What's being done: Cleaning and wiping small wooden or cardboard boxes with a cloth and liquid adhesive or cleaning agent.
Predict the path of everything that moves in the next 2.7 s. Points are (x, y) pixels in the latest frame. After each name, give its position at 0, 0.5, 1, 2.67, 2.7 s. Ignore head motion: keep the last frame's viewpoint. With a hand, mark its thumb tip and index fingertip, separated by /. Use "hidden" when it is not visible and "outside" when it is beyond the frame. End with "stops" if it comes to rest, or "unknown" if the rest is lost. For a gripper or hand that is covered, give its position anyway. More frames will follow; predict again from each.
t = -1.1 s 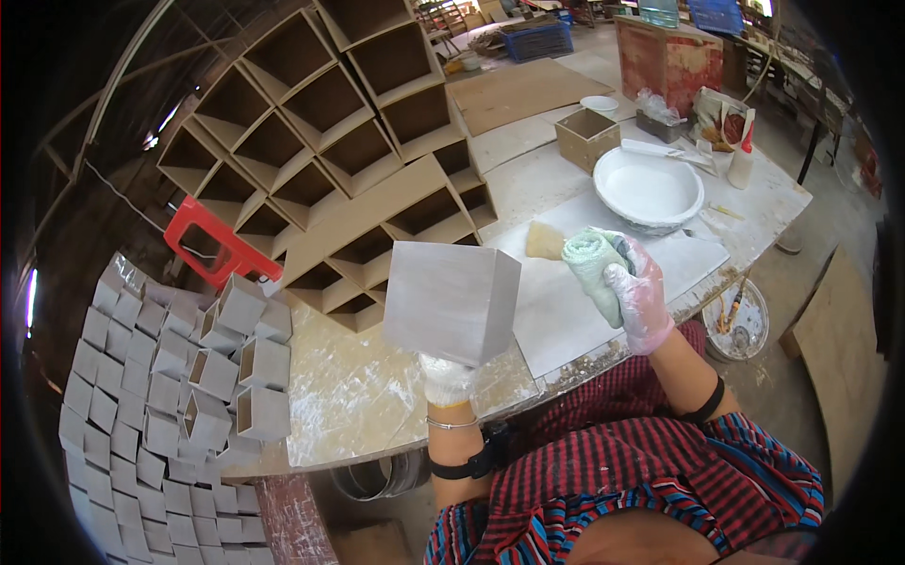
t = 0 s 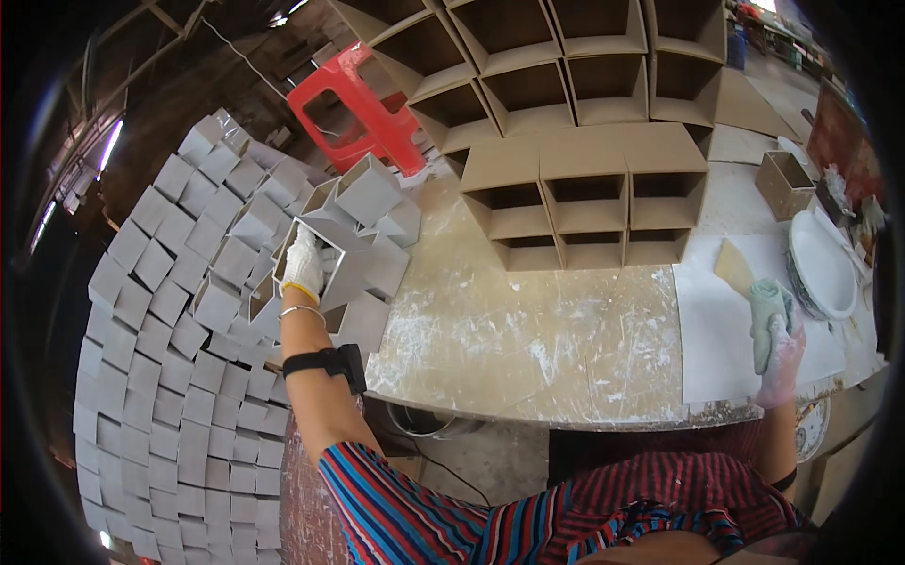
gray painted box: (324, 263) (342, 255) (333, 245) stops
yellow sponge pad: (733, 267) (733, 267) (733, 267) (770, 284) (763, 291)
brown unpainted box: (665, 178) (665, 178) (665, 178) (699, 307) (703, 312)
left hand: (301, 216)/(328, 226) (325, 215)/(325, 213) (418, 208)/(415, 197) (660, 313)/(676, 302) (668, 315)/(684, 302)
right hand: (774, 318)/(778, 293) (766, 299)/(767, 278) (764, 305)/(767, 280) (795, 292)/(782, 268) (786, 298)/(778, 272)

